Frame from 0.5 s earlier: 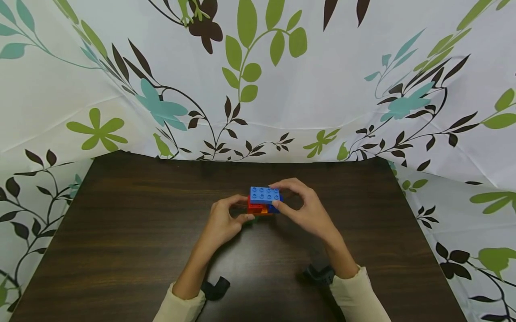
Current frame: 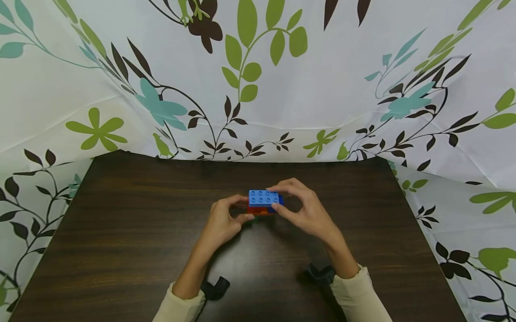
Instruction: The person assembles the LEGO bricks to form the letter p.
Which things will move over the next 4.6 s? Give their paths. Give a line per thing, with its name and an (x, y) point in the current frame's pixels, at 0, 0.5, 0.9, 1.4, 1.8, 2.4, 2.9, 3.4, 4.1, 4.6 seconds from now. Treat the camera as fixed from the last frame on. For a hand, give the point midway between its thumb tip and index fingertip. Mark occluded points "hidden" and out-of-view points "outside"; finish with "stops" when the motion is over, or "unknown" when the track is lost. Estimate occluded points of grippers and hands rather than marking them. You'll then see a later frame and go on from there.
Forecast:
light blue rectangular brick: (264, 198) (263, 199) (264, 199) (263, 199) (263, 199) (264, 196) (260, 192) (259, 183) (254, 184) (251, 185)
red, blue, orange and green brick assembly: (262, 210) (261, 210) (262, 211) (262, 211) (262, 211) (262, 208) (260, 205) (256, 207) (252, 208) (252, 207)

